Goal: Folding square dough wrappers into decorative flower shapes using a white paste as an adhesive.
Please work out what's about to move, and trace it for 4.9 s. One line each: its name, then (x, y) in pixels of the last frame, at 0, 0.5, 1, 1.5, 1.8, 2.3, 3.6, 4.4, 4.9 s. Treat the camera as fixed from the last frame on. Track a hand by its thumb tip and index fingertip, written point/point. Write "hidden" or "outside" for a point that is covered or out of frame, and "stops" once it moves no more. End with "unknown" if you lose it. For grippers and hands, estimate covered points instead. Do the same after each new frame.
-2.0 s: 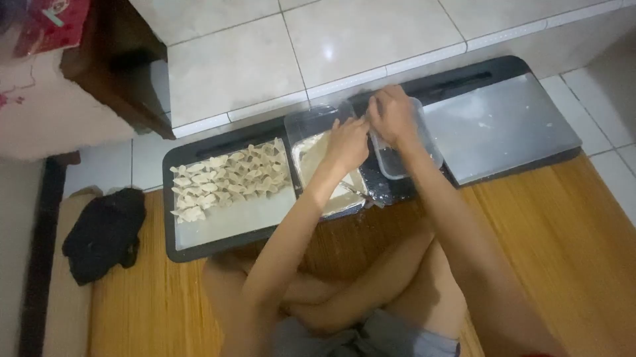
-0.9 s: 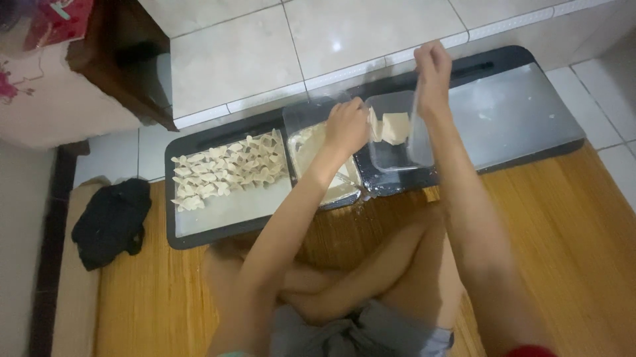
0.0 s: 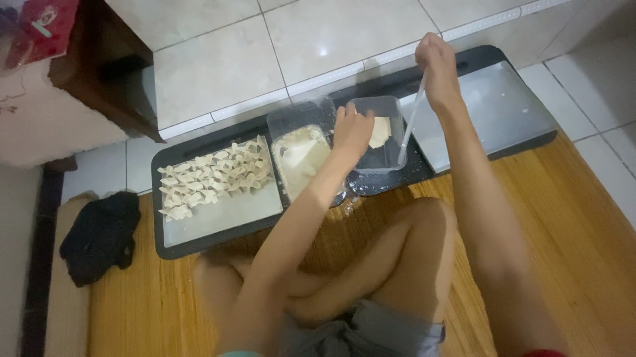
clear plastic container lid: (410, 124) (415, 121) (415, 120) (410, 127) (372, 133) (371, 132) (380, 123) (381, 124) (374, 123)
square dough wrapper: hidden hidden (374, 121) (356, 102) (321, 100) (323, 103) (324, 110) (272, 188) (262, 234)
left hand: (357, 135)/(366, 119) (357, 128)/(368, 124) (359, 118)/(380, 109) (344, 99)/(354, 88) (307, 102)/(312, 89) (317, 104)/(310, 90) (321, 111)/(309, 93) (272, 193)/(267, 165) (245, 223)/(266, 209)
right hand: (420, 54)/(428, 61) (426, 53)/(434, 60) (427, 51)/(431, 60) (409, 58)/(415, 68) (339, 87)/(348, 87) (343, 109)/(368, 97) (343, 120)/(346, 105) (345, 110)/(345, 93) (340, 109)/(341, 90)

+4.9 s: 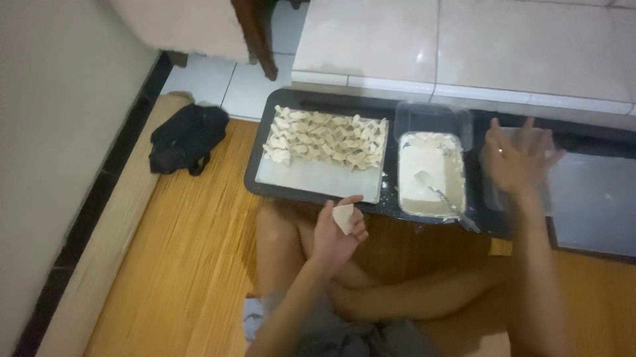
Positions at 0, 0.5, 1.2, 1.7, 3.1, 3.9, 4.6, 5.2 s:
square dough wrapper: (344, 217) (346, 224) (353, 211) (355, 201) (376, 200) (387, 189) (402, 193) (395, 189)
metal fork: (444, 199) (444, 199) (444, 199) (445, 200) (543, 133) (588, 124) (491, 179) (484, 188)
left hand: (332, 199)/(360, 197) (338, 206)/(356, 196) (357, 203)/(363, 182) (357, 198)/(362, 176) (371, 200)/(372, 177) (381, 189)/(389, 170) (386, 193)/(388, 169) (382, 189)/(384, 167)
right hand: (492, 138)/(496, 119) (493, 134)/(496, 116) (540, 130)/(556, 108) (451, 223)/(450, 214) (594, 117)/(580, 121) outside (520, 170)/(518, 161) (498, 179)/(500, 178)

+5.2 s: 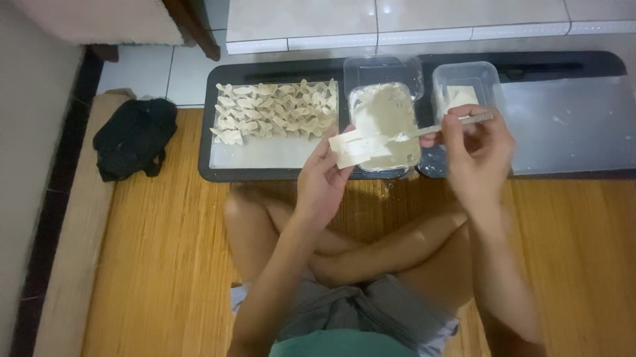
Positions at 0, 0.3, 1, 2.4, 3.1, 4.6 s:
square dough wrapper: (349, 150) (348, 149) (353, 152) (353, 157) (355, 154) (366, 157)
metal fork: (429, 130) (437, 122) (449, 130) (447, 132) (427, 144) (436, 149)
left hand: (335, 151)/(335, 129) (334, 152)/(332, 131) (338, 155)/(335, 131) (341, 158)/(336, 137) (341, 159)/(337, 134) (352, 163)/(349, 141)
right hand: (440, 118)/(441, 116) (461, 107)/(462, 108) (474, 115)/(479, 117) (496, 122)/(495, 124) (452, 138)/(454, 140) (469, 145)/(474, 143)

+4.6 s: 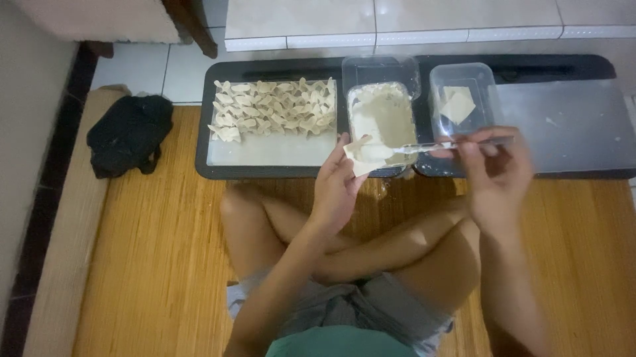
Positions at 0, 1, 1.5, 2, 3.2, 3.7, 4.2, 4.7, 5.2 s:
square dough wrapper: (364, 156) (355, 152) (375, 150) (376, 151) (349, 151) (339, 156) (357, 164) (363, 177) (359, 186)
metal fork: (433, 147) (424, 148) (457, 136) (451, 168) (438, 129) (409, 142) (412, 155) stops
left hand: (349, 161)/(347, 139) (342, 159)/(335, 133) (358, 160)/(363, 135) (358, 152)/(371, 141) (339, 161)/(336, 144) (331, 166)/(326, 147) (342, 177)/(342, 152) (347, 188)/(354, 160) (371, 203)/(354, 171)
right hand: (466, 144)/(470, 142) (457, 148)/(453, 149) (497, 131)/(500, 139) (496, 165)/(503, 179) (471, 132)/(477, 130) (423, 142)/(424, 140) (401, 181)/(415, 156) (377, 189)/(385, 185) (373, 193)/(381, 193)

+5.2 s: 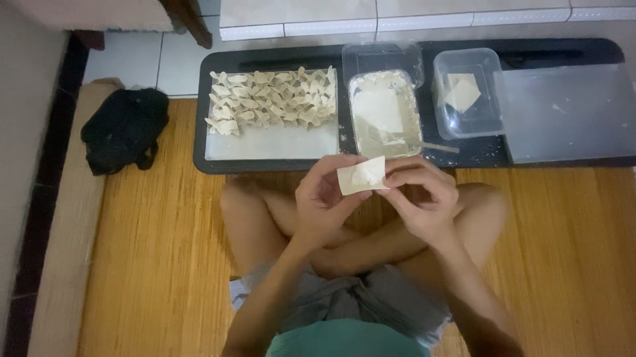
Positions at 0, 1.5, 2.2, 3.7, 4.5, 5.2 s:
square dough wrapper: (362, 176) (375, 187) (370, 185) (376, 186) (379, 189) (389, 190)
left hand: (374, 193)/(356, 160) (374, 187)/(363, 155) (375, 185)/(355, 148) (380, 182)/(363, 146) (370, 180)/(358, 155) (389, 191)/(383, 167)
right hand: (376, 183)/(384, 183) (385, 179)/(391, 184) (384, 179)/(385, 186) (389, 195)/(394, 177) stops

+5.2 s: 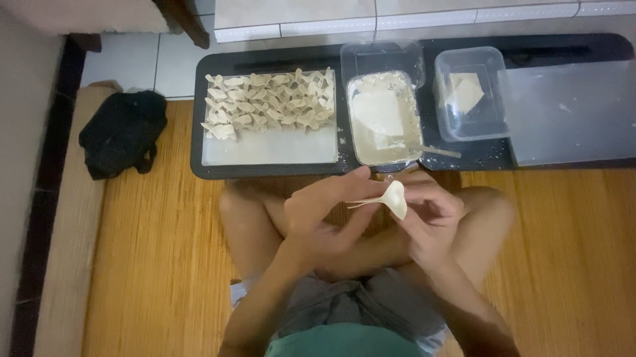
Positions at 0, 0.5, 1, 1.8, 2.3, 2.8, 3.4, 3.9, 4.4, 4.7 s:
square dough wrapper: (388, 200) (391, 202) (394, 209) (405, 183) (410, 189) (413, 188) (399, 200) (400, 197) (405, 199) (410, 205)
left hand: (388, 202)/(381, 178) (391, 196)/(378, 169) (393, 202)/(380, 167) (360, 206)/(366, 208) (385, 228)/(391, 206) (390, 228)/(398, 211) (390, 218)/(390, 202) (398, 204)/(395, 192) (408, 208)/(399, 197) (408, 211)/(402, 202)
right hand: (392, 203)/(395, 195) (389, 206)/(397, 197) (389, 213)/(397, 207) (396, 188)/(412, 181) (400, 187)/(422, 187) (411, 186)/(423, 180) (397, 199)/(399, 186) (400, 196)/(402, 185) (407, 198)/(405, 188) (410, 206)/(409, 194)

